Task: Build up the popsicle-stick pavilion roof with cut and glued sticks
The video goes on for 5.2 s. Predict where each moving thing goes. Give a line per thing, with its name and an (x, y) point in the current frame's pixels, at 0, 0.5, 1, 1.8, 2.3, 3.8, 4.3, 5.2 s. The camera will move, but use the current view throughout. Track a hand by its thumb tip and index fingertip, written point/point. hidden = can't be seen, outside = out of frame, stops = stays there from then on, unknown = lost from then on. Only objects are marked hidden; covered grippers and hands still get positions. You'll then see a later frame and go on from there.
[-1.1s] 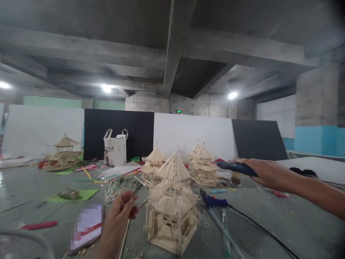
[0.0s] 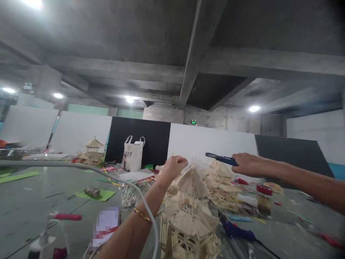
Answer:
blue-handled cutting pliers: (225, 160) (216, 160) (211, 158) (208, 159) (208, 159) (210, 159) stops
left hand: (187, 161)/(186, 162) (196, 161)/(194, 161) unknown
right hand: (233, 166)/(234, 165) (223, 166)/(222, 164) (218, 165)/(219, 164) (216, 166)/(219, 166) (215, 165)/(219, 164) (219, 165)/(222, 165) (217, 165)/(223, 164) (207, 166)/(221, 165)

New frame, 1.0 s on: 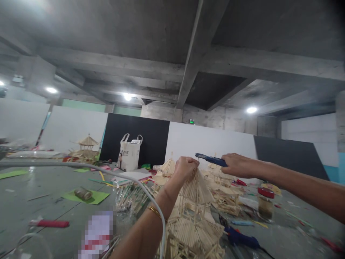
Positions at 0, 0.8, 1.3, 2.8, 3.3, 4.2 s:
right hand: (223, 168)/(223, 167) (221, 168)/(223, 169) (220, 168)/(224, 167) (224, 168)/(227, 168) (222, 168)/(228, 167) (212, 169)/(226, 168)

